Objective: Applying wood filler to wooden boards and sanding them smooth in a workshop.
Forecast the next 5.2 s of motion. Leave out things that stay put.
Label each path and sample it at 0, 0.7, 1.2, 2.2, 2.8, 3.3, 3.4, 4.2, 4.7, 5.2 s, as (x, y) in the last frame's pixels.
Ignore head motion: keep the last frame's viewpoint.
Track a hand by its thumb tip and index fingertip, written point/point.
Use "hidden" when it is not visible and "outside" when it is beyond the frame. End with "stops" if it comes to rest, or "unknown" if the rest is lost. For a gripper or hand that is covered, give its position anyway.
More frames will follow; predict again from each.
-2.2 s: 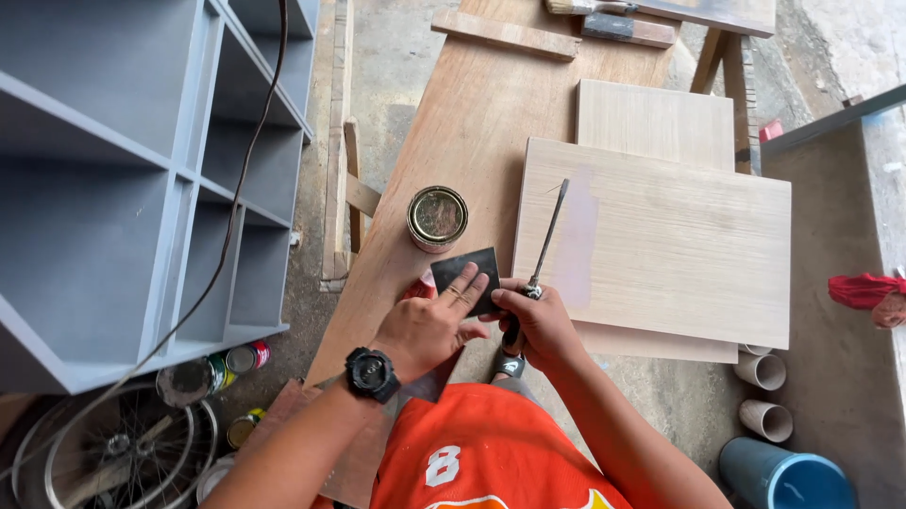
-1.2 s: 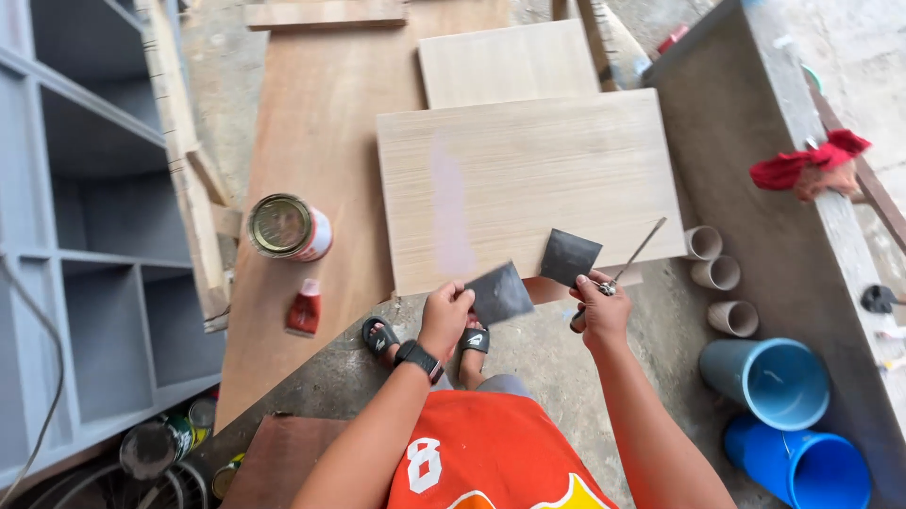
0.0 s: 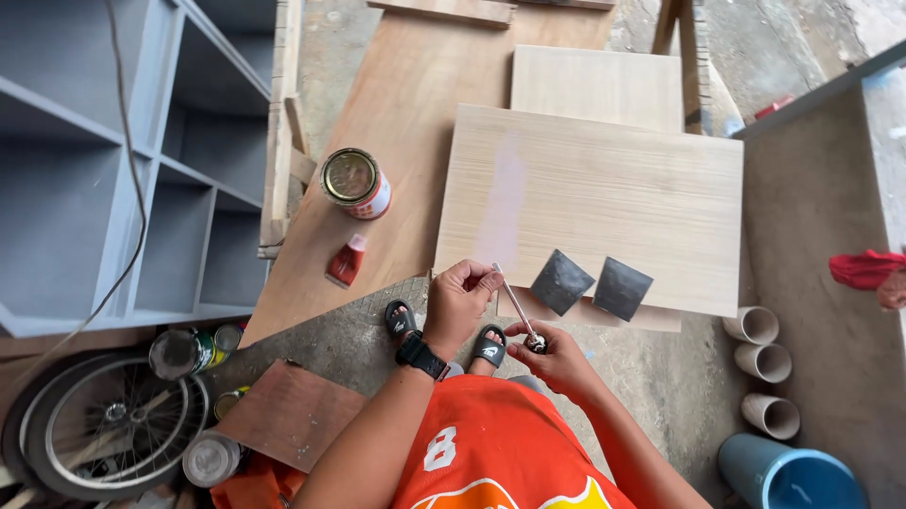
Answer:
flathead screwdriver: (528, 328) (456, 332) (447, 325) (393, 373) (322, 424) (314, 437) stops
flat metal putty scraper: (561, 283) (561, 283) (563, 281) (519, 311) (394, 370) (362, 401) (361, 400) (364, 401) (378, 397) (406, 377)
left hand: (502, 274)/(496, 279) (441, 322)/(441, 311) (460, 306)/(466, 323) (411, 346)/(425, 358) (353, 392)/(354, 409) (347, 395)/(343, 417) (347, 398)/(340, 420) (340, 406)/(332, 431) stops
right hand: (509, 348)/(510, 337) (449, 347)/(452, 326) (558, 299)/(587, 305) (504, 325)/(499, 344) (419, 382)/(398, 346) (388, 406)/(360, 376) (388, 406)/(359, 374) (391, 404)/(364, 376) (402, 401)/(376, 371) (421, 373)/(402, 350)

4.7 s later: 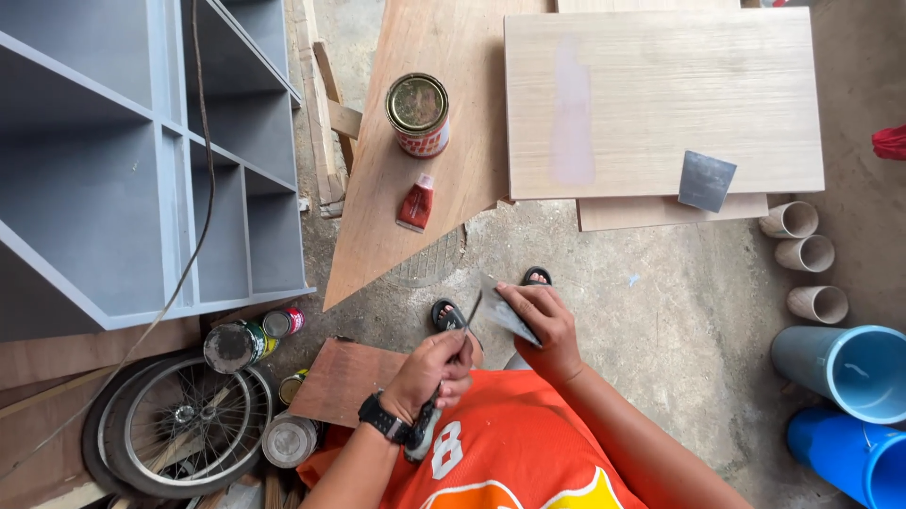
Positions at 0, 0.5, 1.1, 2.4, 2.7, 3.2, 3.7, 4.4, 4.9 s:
flathead screwdriver: (444, 370) (445, 370) (452, 365) (447, 357) (445, 353) (442, 349) (442, 353) (444, 368) (435, 362)
flat metal putty scraper: (508, 311) (524, 292) (501, 308) (483, 317) (470, 320) (468, 319) (485, 299) (472, 319) (466, 318)
left hand: (464, 336)/(466, 360) (462, 337)/(458, 361) (468, 330)/(478, 349) (457, 335)/(462, 347) (453, 336)/(455, 347) (448, 329)/(454, 337) (460, 326)/(460, 335) (454, 334)/(458, 355) (452, 331)/(455, 351)
right hand: (523, 317)/(497, 288) (530, 291)/(511, 269) (522, 319)/(496, 283) (511, 327)/(479, 296) (491, 320)/(468, 296) (502, 328)/(465, 296) (512, 314)/(481, 278) (499, 323)/(461, 299) (503, 328)/(461, 296)

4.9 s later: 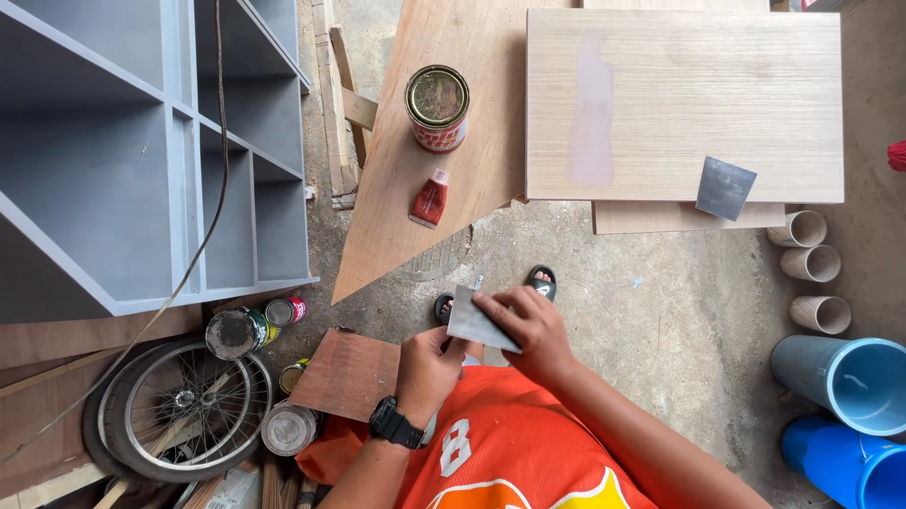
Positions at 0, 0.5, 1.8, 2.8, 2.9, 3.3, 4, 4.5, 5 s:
flat metal putty scraper: (480, 320) (523, 282) (504, 309) (520, 289) (532, 293) (526, 296) (506, 307) (493, 320) (503, 304)
left hand: (463, 331)/(465, 351) (456, 327)/(465, 345) (463, 327)/(478, 341) (460, 319)/(472, 339) (464, 321)/(475, 341) (464, 316)/(477, 337) (462, 314)/(471, 334) stops
right hand: (514, 329)/(474, 297) (534, 287)/(511, 255) (508, 306)/(496, 283) (515, 291)/(503, 274) (516, 291)/(503, 278) (521, 287)/(503, 272) (530, 292)/(496, 278) (509, 308)/(485, 295) (521, 303)/(497, 275)

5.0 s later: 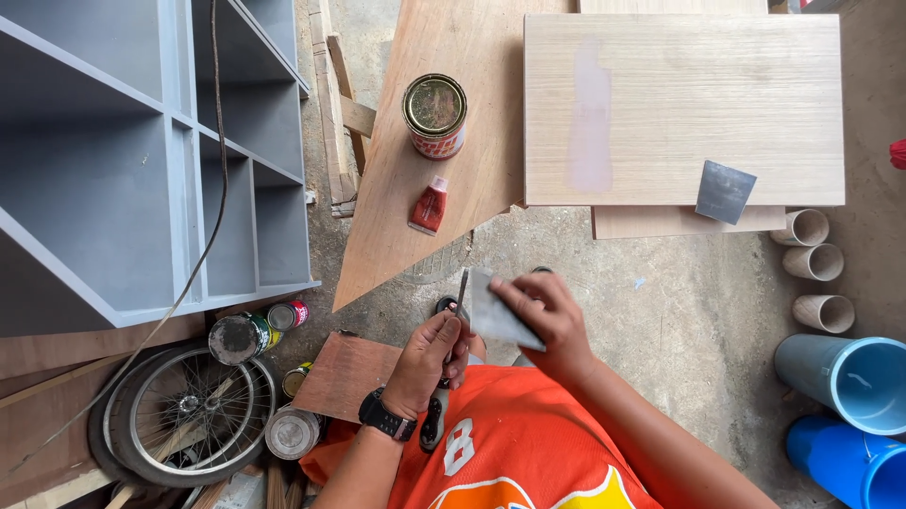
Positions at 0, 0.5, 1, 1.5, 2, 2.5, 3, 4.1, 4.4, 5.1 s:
flathead screwdriver: (446, 368) (442, 380) (443, 383) (441, 385) (435, 386) (437, 388) (441, 386) (416, 347) stops
flat metal putty scraper: (501, 310) (486, 330) (498, 322) (489, 340) (492, 329) (493, 331) (530, 334) (526, 324) (517, 312) (504, 286)
left hand: (455, 318)/(470, 335) (451, 319)/(455, 353) (454, 329)/(467, 359) (448, 328)/(462, 353) (446, 322)/(462, 345) (449, 331)/(462, 350) (453, 336)/(468, 359) (450, 319)/(459, 313) (449, 320)/(458, 318) (440, 291)/(445, 277)
right hand: (519, 309)/(494, 281) (489, 323)/(476, 295) (512, 322)/(492, 293) (483, 342)/(477, 308) (495, 324)/(480, 298) (495, 328)/(483, 302) (516, 324)/(502, 305) (523, 326)/(515, 332) (521, 320)/(504, 307) (493, 313)/(492, 308)

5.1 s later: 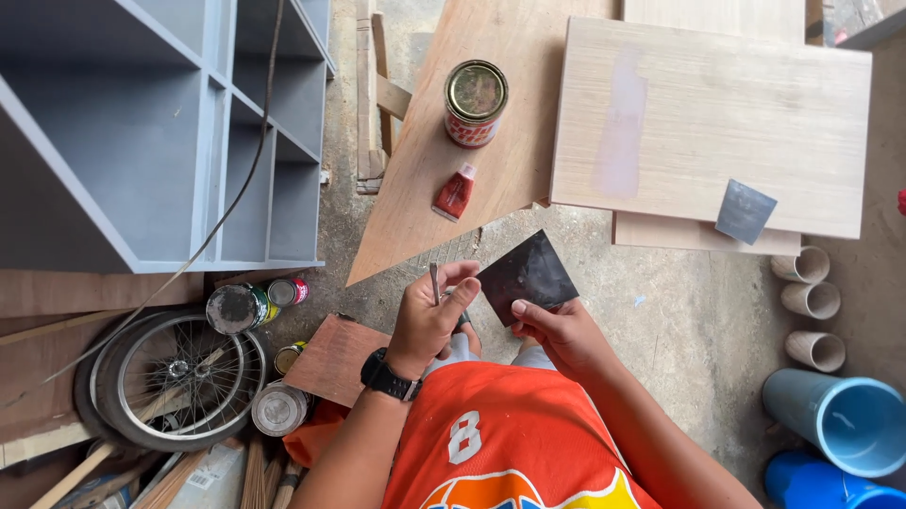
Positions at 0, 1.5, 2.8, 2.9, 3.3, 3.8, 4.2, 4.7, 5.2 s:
flathead screwdriver: (442, 322) (378, 328) (354, 184) (351, 184) (354, 199) (353, 235) (408, 267) (455, 264) (423, 249)
flat metal putty scraper: (528, 279) (500, 211) (518, 257) (524, 257) (522, 264) (524, 253) (519, 238) (543, 233) (531, 250)
left hand: (470, 274)/(473, 262) (388, 277)/(403, 276) (396, 164)/(384, 144) (397, 162)/(379, 148) (394, 181)/(374, 150) (373, 188)/(395, 194) (424, 230)/(425, 241) (499, 236)/(498, 234) (442, 196)/(446, 217)
right hand: (514, 305)/(514, 299) (481, 233)/(485, 235) (503, 276)/(498, 289) (508, 275)/(505, 288) (507, 283)/(502, 295) (510, 273)/(508, 290) (509, 266)/(506, 267) (538, 255)/(532, 263) (517, 278)/(516, 283)

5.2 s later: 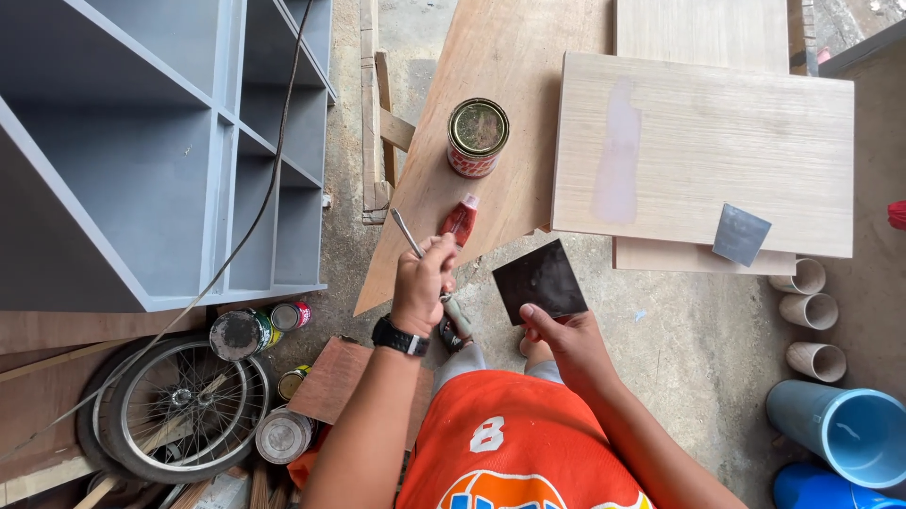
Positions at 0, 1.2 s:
flathead screwdriver: (435, 286) (488, 261)
flat metal putty scraper: (539, 284) (591, 205)
left hand: (452, 233)/(457, 253) (508, 229)/(512, 228)
right hand: (527, 311)/(526, 317) (589, 227)/(599, 238)

